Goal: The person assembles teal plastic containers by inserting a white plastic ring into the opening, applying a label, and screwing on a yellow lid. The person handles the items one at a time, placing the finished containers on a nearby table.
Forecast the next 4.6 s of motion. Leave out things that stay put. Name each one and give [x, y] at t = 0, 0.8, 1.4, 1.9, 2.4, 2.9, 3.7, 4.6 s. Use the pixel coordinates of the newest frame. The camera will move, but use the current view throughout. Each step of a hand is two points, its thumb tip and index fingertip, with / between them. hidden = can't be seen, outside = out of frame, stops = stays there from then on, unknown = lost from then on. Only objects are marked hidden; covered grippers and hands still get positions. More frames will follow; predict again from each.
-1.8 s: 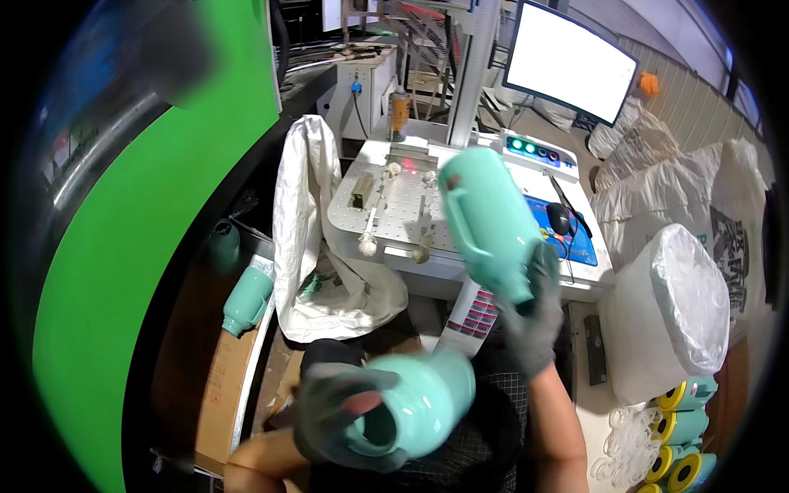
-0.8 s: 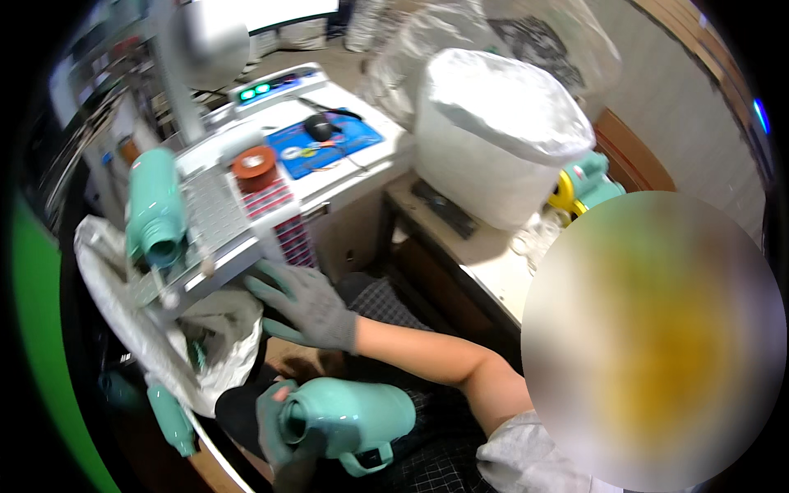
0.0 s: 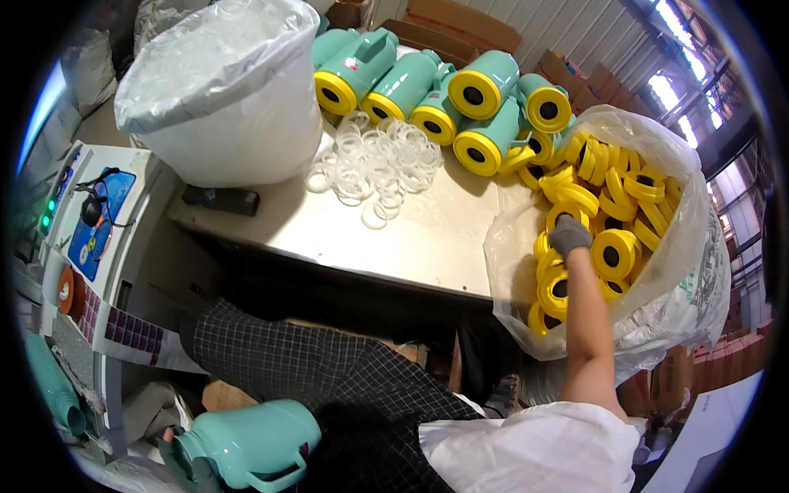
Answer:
teal plastic container with handle: [250, 444] [249, 450] [250, 453] [222, 441] [227, 435] [233, 434] [443, 46] hidden
yellow lid with black center: [566, 219] [478, 221] [459, 211] [367, 281] [207, 368] [222, 376] [429, 97] hidden
left hand: [197, 457]/[170, 430] [199, 473]/[172, 443] [208, 480]/[178, 451] outside/[183, 484] [228, 476]/[218, 458] [229, 482]/[226, 462] [272, 432]/[237, 411] outside
right hand: [547, 231]/[559, 223] [499, 196]/[502, 186] [476, 216]/[482, 214] [375, 248]/[360, 254] [235, 382]/[199, 348] [246, 399]/[216, 364] [464, 113]/[445, 103] [238, 379]/[228, 374]

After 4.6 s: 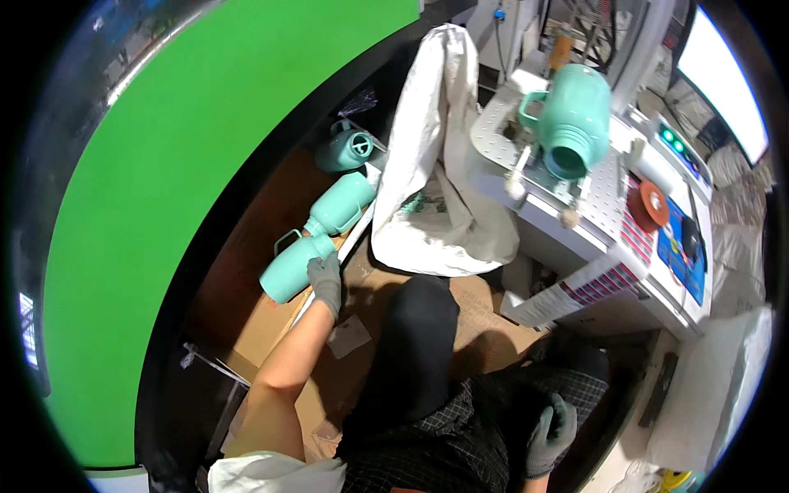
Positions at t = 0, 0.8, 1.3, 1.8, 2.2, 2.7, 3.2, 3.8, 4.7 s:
teal plastic container with handle: [341, 203] [325, 218] [528, 432] [509, 412] [483, 420] [492, 440] [490, 431] [490, 429] [519, 449]
left hand: [337, 253]/[328, 250] [323, 235]/[305, 215] [492, 460]/[526, 423] [527, 465]/[578, 437] [508, 481]/[560, 445] [499, 482]/[549, 430] [507, 478]/[559, 426] [509, 479]/[555, 435] [485, 464]/[538, 430]
right hand: [549, 410]/[553, 397] [535, 392]/[547, 378] [544, 430]/[509, 454] [550, 456]/[557, 450] [519, 477]/[526, 467] [535, 479]/[540, 483] [520, 473]/[527, 455] [526, 481]/[540, 470] [577, 435]/[575, 435]

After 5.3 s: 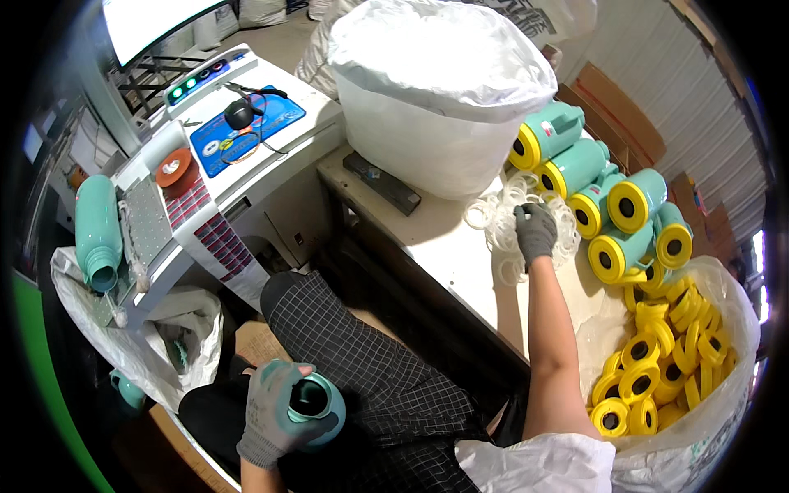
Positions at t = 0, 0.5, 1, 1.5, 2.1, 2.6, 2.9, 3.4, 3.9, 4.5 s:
teal plastic container with handle: [308, 409] [283, 438] [276, 436] [254, 442] [260, 431] [307, 366] [344, 277] [335, 300] [337, 319] [324, 328]
white plastic ring: [528, 210] [309, 335] [286, 392] hidden hidden hidden hidden hidden hidden hidden
small red and white label: hidden hidden hidden hidden hidden hidden hidden [237, 300] [294, 317] [300, 313]
left hand: [325, 414]/[309, 373] [338, 406]/[294, 356] [307, 417]/[288, 400] [264, 394]/[260, 383] [295, 383]/[279, 362] [282, 359]/[261, 339] [236, 282]/[220, 276] [240, 313]/[229, 307] [280, 330]/[278, 321] [284, 327]/[277, 333]
right hand: [517, 206]/[524, 209] [329, 358]/[321, 336] [314, 429]/[290, 401] [293, 427]/[278, 407] [325, 424]/[328, 406] [430, 334]/[414, 331] [417, 331]/[440, 276] [400, 359]/[433, 292] [395, 379]/[425, 314] [391, 383]/[410, 328]

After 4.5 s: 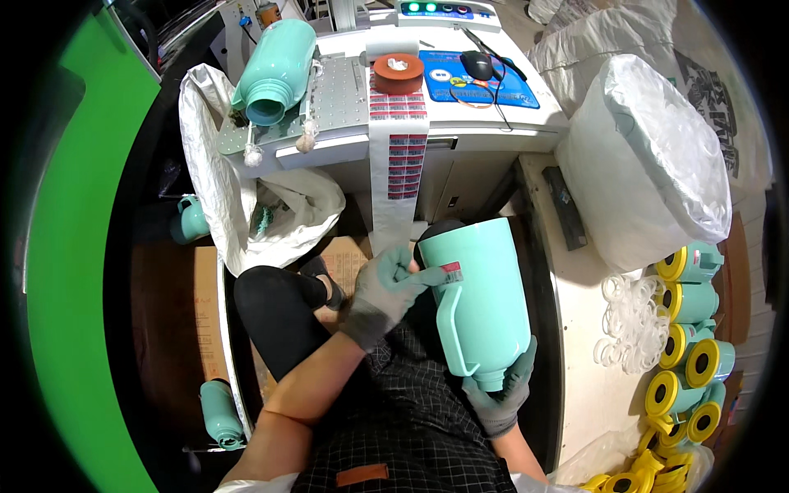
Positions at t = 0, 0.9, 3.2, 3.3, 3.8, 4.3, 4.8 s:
teal plastic container with handle: [275, 70] [208, 267] [402, 343] [414, 348] [332, 278] [409, 318] [412, 327]
teal plastic container with handle: [478, 302] [365, 100] [284, 69] stops
yellow lid with black center: hidden hidden hidden hidden [651, 438] [537, 320] [525, 334]
small red and white label: [450, 272] [320, 63] hidden hidden hidden hidden hidden
left hand: [426, 275]/[414, 274] [292, 332]/[214, 292] [368, 341]/[368, 285] [375, 344]/[374, 290] [240, 241]/[254, 229] [315, 306]/[330, 297] [312, 306]/[323, 300]
right hand: [467, 380]/[528, 346] [399, 185]/[433, 106] [659, 428]/[648, 435] [665, 426]/[654, 428] [650, 452]/[655, 444] [489, 345]/[520, 299] [499, 377]/[507, 326]

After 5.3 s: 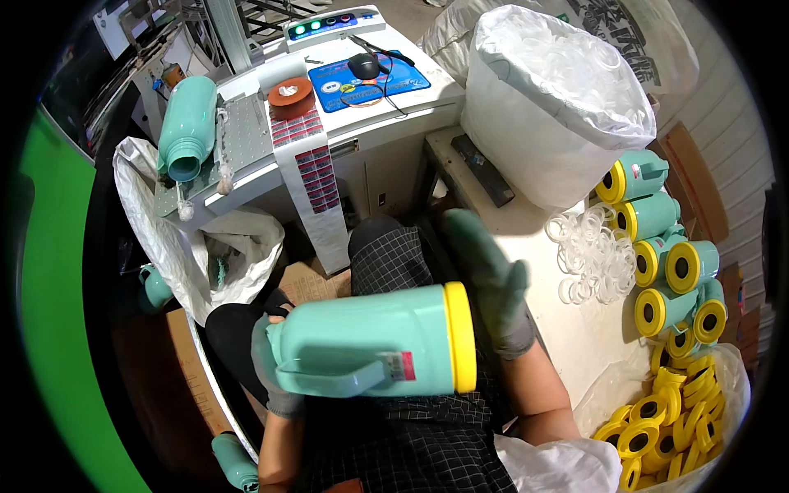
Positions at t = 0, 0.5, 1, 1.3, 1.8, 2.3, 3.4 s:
teal plastic container with handle: [366, 343] [391, 323] [703, 211] hidden hidden hidden hidden
teal plastic container with handle: [234, 462] hidden hidden hidden [240, 456] hidden [358, 336]
yellow lid with black center: [460, 336] [490, 288] [679, 234] [689, 164] hidden hidden hidden
left hand: [273, 332]/[277, 319] [306, 334]/[299, 311] [433, 371]/[426, 324] [337, 354]/[326, 332] [224, 436]/[224, 453] [233, 389]/[212, 383] [400, 348]/[384, 286]
right hand: [537, 260]/[458, 218] [483, 302]/[463, 293] [667, 266]/[666, 245] [569, 221]/[546, 198] [351, 341]/[341, 338] [347, 340]/[338, 325] [439, 342]/[431, 328]

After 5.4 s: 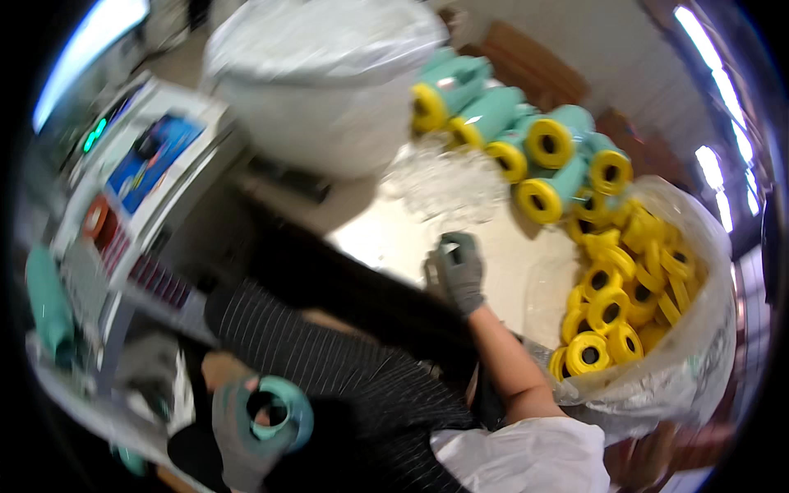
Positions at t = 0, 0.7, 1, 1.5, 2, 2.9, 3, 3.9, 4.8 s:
teal plastic container with handle: [276, 415] [262, 387] [274, 398] [261, 411] [251, 415] [310, 410] [321, 401] [288, 294] [292, 302]
white plastic ring: hidden [424, 221] [275, 311] [249, 393] hidden hidden hidden hidden hidden
small red and white label: hidden hidden hidden hidden hidden hidden hidden [134, 271] [228, 312]
left hand: [288, 425]/[252, 386] [279, 401]/[217, 361] [287, 402]/[222, 369] [284, 427]/[258, 414] [254, 420]/[236, 403] [331, 421]/[279, 386] [311, 409]/[264, 372] [141, 279]/[129, 271] [220, 320]/[227, 318]
right hand: [431, 255]/[435, 246] [435, 214]/[445, 197] [302, 300]/[286, 289] [291, 434]/[254, 406] [283, 434]/[262, 417] [361, 365]/[344, 335] [372, 331]/[355, 333] [352, 339]/[361, 277] [347, 358]/[362, 291]

